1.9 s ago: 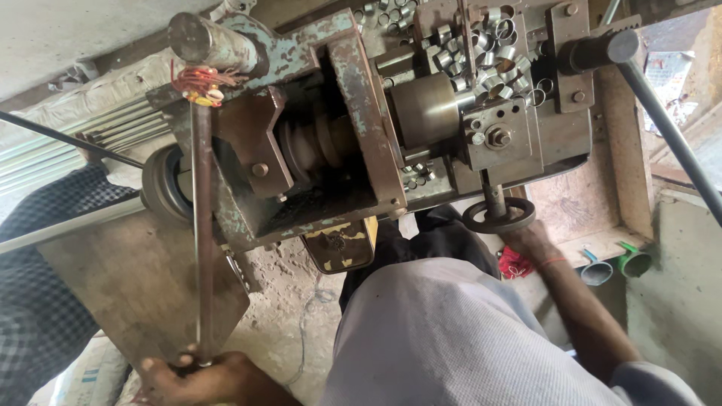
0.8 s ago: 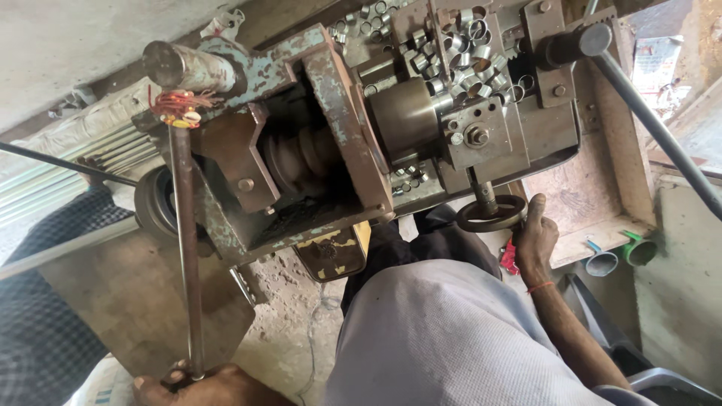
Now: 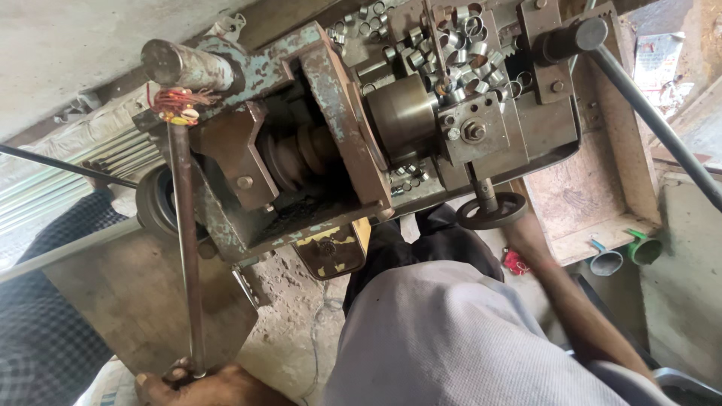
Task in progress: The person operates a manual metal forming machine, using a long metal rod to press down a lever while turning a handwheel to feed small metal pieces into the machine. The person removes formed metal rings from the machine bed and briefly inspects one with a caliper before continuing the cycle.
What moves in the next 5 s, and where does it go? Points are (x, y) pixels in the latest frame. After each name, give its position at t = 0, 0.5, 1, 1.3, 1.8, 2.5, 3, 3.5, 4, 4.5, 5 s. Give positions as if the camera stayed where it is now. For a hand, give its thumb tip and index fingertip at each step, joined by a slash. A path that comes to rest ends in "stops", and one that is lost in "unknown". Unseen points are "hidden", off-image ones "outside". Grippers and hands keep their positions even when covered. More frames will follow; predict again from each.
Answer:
long steel lever with knob: (188, 246) (196, 249) (191, 245) (189, 247) (191, 243) (182, 248) (180, 247) (184, 277) (188, 275) (206, 271) (201, 261)
black handwheel: (491, 210) (489, 209) (491, 211) (487, 213) (492, 211) (486, 212) (478, 216) (463, 220) (463, 227) stops
bunch of shiny metal rings: (469, 60) (469, 60) (469, 60) (469, 60) (469, 60) (469, 60) (469, 60) (469, 60) (469, 60) (469, 60) (434, 83)
left hand: (142, 385)/(155, 375) (149, 383)/(166, 376) (145, 382)/(155, 371) (139, 383)/(154, 374) (144, 376)/(146, 373) (140, 382)/(153, 372) (144, 383)/(150, 379) (180, 393)/(190, 385) (220, 366)/(222, 365) (227, 356)/(225, 358) (223, 347)/(220, 350)
right hand: (495, 209)/(495, 207) (481, 212)/(474, 210) (485, 218)/(480, 210) (528, 206)/(500, 219) (550, 193)/(520, 229) (502, 224)/(498, 221) (494, 240)/(483, 247) (470, 227)/(476, 217) (473, 178)/(518, 69) (478, 119)/(469, 13) (475, 88)/(457, 32)

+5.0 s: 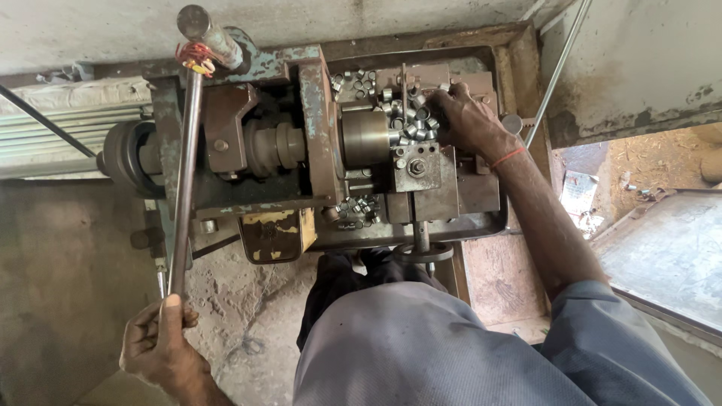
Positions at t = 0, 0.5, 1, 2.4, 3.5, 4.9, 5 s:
bunch of shiny metal rings: (415, 116) (413, 121) (413, 126) (411, 122) (409, 121) (399, 128) (398, 126)
right hand: (445, 138)/(436, 95) (432, 132)/(424, 99) (436, 123)/(430, 114) (445, 145)/(459, 67) (429, 132)/(417, 98) (402, 116)/(392, 112) (409, 116)/(399, 109)

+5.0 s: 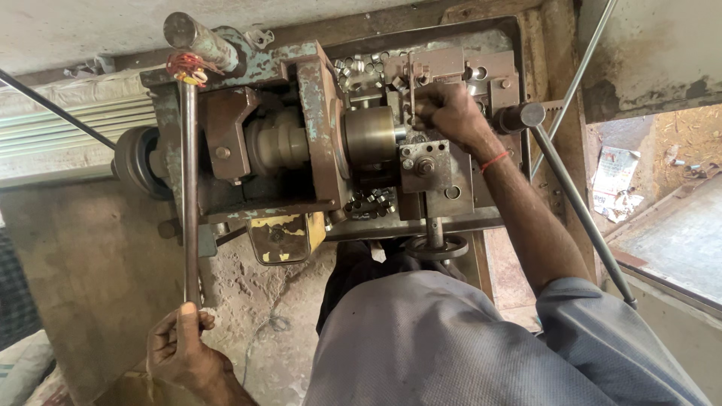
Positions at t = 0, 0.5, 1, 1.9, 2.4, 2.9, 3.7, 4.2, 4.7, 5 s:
long steel lever with knob: (190, 217) (191, 218) (193, 218) (178, 214) (177, 210) (176, 209) (175, 209) (178, 209) (178, 208) (184, 208)
small metal ring: (452, 192) (452, 192) (452, 192) (452, 192) (452, 192) (452, 193) (474, 228) (460, 197) stops
left hand: (183, 308)/(182, 314) (184, 309)/(183, 314) (181, 314)/(177, 319) (167, 310)/(171, 318) (170, 308)/(173, 318) (170, 309)/(188, 322) (169, 308)/(171, 315) (171, 308)/(173, 312) (174, 306)/(177, 310) (187, 304)/(190, 309)
right hand: (425, 108)/(415, 100) (425, 106)/(420, 98) (424, 113)/(407, 104) (461, 117)/(464, 112) (459, 183)/(462, 166) (450, 196)/(455, 196) (496, 240)/(474, 235) (452, 212)/(462, 205) (443, 204)/(488, 199) (441, 205)/(499, 189)

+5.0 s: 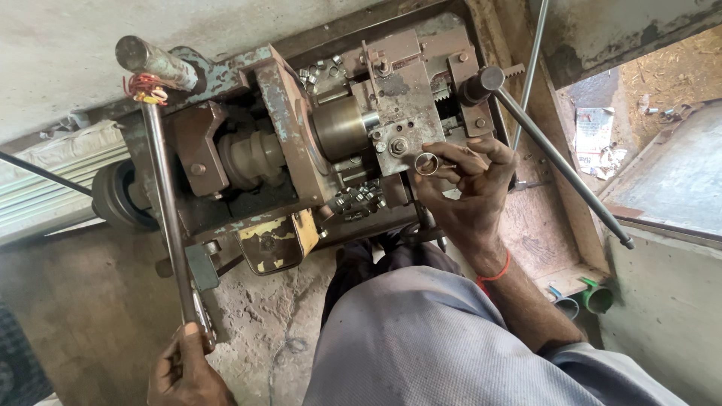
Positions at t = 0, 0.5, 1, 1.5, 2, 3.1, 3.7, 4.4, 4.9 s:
long steel lever with knob: (173, 232) (190, 237) stops
small metal ring: (426, 164) (383, 225) (375, 245) (368, 262) (352, 280) (361, 236) (358, 241) (361, 241) (363, 246)
orange plastic handle: hidden hidden hidden hidden hidden (421, 232) (397, 234) (398, 235) (402, 246)
left hand: (193, 326)/(198, 331) (308, 274)/(286, 258) (392, 239)/(391, 221) (367, 274)/(364, 254) (349, 287)/(350, 268) (361, 247)/(355, 220) (358, 249)/(355, 225) (367, 246)/(362, 224) (370, 250)/(369, 230)
right hand: (419, 178)/(468, 147) (390, 233)/(383, 204) (398, 240)/(386, 216) (471, 189)/(481, 177) (451, 178)/(459, 166) (417, 253)/(422, 219) (407, 252)/(397, 227) (404, 255)/(397, 231) (399, 261)/(401, 234)

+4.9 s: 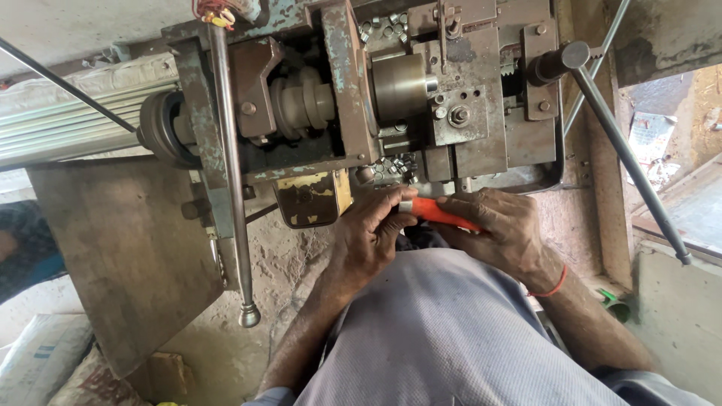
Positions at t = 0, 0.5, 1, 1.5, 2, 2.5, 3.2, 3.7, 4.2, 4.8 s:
small metal ring: (405, 206) (403, 211) (407, 229) (417, 239) (420, 248) (420, 250) (422, 245) hidden hidden (382, 228)
orange plastic handle: (444, 214) (440, 219) (443, 234) (436, 240) (439, 252) (440, 254) (441, 251) (442, 254) (445, 259) (534, 214)
left hand: (410, 214)/(412, 193) (410, 218)/(412, 199) (409, 238)/(414, 221) (427, 254)/(423, 231) (425, 258)/(423, 243) (427, 263)/(423, 247) (432, 255)/(434, 242) (437, 251)/(434, 243) (434, 255)/(438, 252) (396, 235)/(393, 219)
right hand: (438, 231)/(447, 201) (432, 236)/(438, 205) (437, 245)/(438, 221) (431, 254)/(434, 225) (434, 265)/(439, 238) (434, 269)/(444, 247) (435, 262)/(453, 242) (431, 268)/(449, 244) (434, 271)/(455, 254) (533, 197)/(526, 201)

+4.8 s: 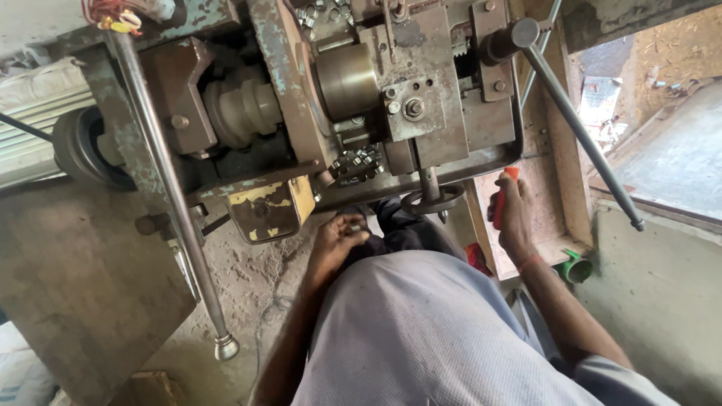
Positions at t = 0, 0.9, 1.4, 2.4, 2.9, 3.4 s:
long steel lever with knob: (173, 192) (173, 192) (179, 207) (131, 209) hidden hidden
left hand: (369, 232)/(364, 216) (212, 318)/(208, 303) (183, 344)/(179, 320) (47, 347)/(46, 344) unknown
right hand: (501, 180)/(494, 184) (450, 219)/(442, 211) (432, 211)/(428, 213) (416, 205)/(425, 183) (415, 208)/(426, 196) (411, 213)/(419, 215)

